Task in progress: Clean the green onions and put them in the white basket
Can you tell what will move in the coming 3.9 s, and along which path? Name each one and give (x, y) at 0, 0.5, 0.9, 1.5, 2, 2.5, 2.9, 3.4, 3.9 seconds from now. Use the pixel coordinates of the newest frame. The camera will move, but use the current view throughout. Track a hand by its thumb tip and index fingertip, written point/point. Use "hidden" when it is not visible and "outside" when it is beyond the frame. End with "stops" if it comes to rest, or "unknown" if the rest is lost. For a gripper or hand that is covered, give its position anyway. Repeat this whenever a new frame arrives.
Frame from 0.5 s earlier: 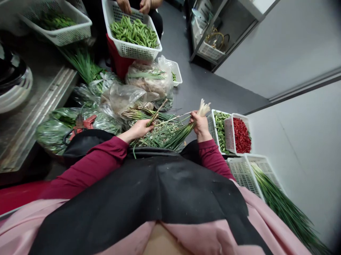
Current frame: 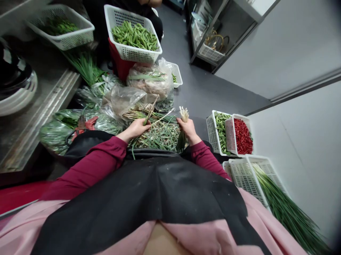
bunch of peeled green onions: (184, 125) (190, 119) (176, 126) (166, 129) (173, 126) (183, 125) (200, 122) (171, 124) (169, 127)
few unpeeled green onions: (147, 121) (145, 123) (153, 123) (153, 126) (163, 126) (161, 125) (148, 120) (153, 126) (159, 128)
left hand: (153, 126)/(151, 127) (152, 127)/(149, 128) (162, 131)/(158, 132) (159, 111)/(167, 118) (163, 125)/(162, 128) (160, 128)/(157, 131) (149, 124)/(145, 128) (161, 129)/(160, 134) (160, 129)/(161, 129)
right hand: (176, 118)/(179, 123) (182, 112)/(183, 117) (168, 121)/(167, 119) (155, 130)/(156, 127) (166, 121)/(170, 121) (178, 117)/(181, 118) (196, 114)/(198, 113) (168, 115)/(168, 117) (158, 123)/(162, 126)

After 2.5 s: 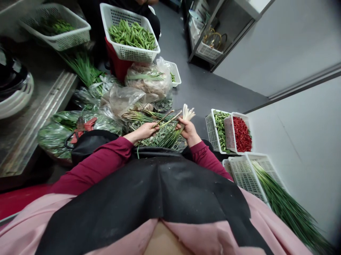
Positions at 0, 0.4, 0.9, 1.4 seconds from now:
bunch of peeled green onions: (182, 125) (199, 121) (171, 124) (168, 127)
few unpeeled green onions: (160, 125) (147, 120) (152, 126) (158, 128)
left hand: (160, 128)/(157, 131) (148, 124)/(144, 128) (160, 129)/(160, 134) (160, 129)/(160, 129)
right hand: (177, 117)/(180, 117) (195, 113)/(197, 113) (167, 115)/(168, 117) (157, 123)/(162, 126)

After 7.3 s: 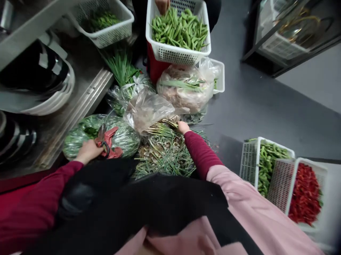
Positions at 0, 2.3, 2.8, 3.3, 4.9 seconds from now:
black-handled scissors: (101, 140) (137, 225) (141, 199) (146, 211) hidden
bunch of brown-stemmed green onions: (172, 125) (181, 184) (176, 185) (234, 179) (199, 222)
left hand: (103, 148)/(97, 150) (181, 170)/(175, 155) (179, 161)/(171, 149) (162, 174)/(160, 172) unknown
right hand: (178, 128)/(177, 126) (181, 180)/(174, 170) (172, 185)/(169, 174) (224, 169)/(212, 165) (197, 210)/(193, 207)

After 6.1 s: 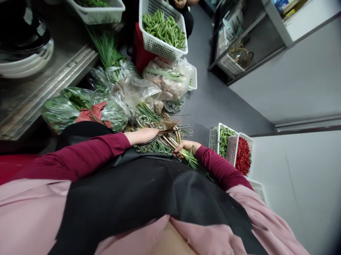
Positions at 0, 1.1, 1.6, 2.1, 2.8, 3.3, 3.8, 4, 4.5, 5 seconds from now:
black-handled scissors: (160, 133) hidden (76, 120) stops
bunch of brown-stemmed green onions: (178, 148) (242, 126) (185, 122) (168, 118) (163, 114) (164, 114) (161, 115) stops
few peeled green onions: hidden hidden hidden hidden hidden hidden hidden hidden (184, 117) (182, 108)
left hand: (159, 135)/(156, 137) (105, 111)/(88, 115) (185, 131)/(186, 119) (173, 124)/(174, 121) (167, 119)/(170, 117) (168, 119)/(170, 116) (164, 120)/(165, 118) (165, 121)/(165, 119) (164, 121)/(166, 118) (165, 120)/(168, 118)
right hand: (176, 151)/(174, 153) (243, 120)/(247, 120) (187, 114)/(183, 111) (178, 116)/(179, 117) (175, 112)/(176, 114) (171, 114)/(174, 115) (213, 103)/(211, 103) (191, 106)/(190, 104) (210, 100)/(207, 102) (179, 109)/(179, 107)

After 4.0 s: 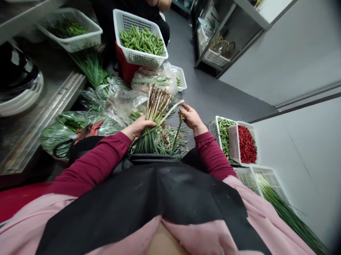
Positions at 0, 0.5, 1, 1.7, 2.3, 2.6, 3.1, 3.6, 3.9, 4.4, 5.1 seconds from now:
few peeled green onions: hidden (174, 118) (171, 110) (178, 114) (173, 117) (172, 118) (174, 116) (226, 100) (193, 114) (184, 115) (184, 121)
right hand: (179, 106)/(179, 104) (198, 96)/(195, 99) (168, 112)/(168, 109) (170, 105)/(170, 109) (163, 118)/(165, 121) (162, 119)/(164, 120) (168, 117)/(166, 118) (213, 95)/(204, 99) (185, 108)/(183, 107) (176, 116)/(179, 118) (176, 119)/(175, 123)

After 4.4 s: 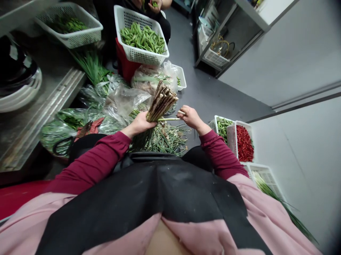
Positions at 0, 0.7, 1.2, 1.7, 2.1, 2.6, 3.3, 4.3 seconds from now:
few peeled green onions: (184, 114) (185, 120) (184, 123) (190, 125) (172, 111) (170, 113) (216, 106) (185, 112)
right hand: (176, 115)/(179, 117) (176, 118)/(176, 122) (174, 122)/(175, 124) (185, 118)/(184, 124) (165, 110)/(163, 114) (165, 113)/(166, 113) (210, 100)/(212, 102) (180, 111)/(180, 114)

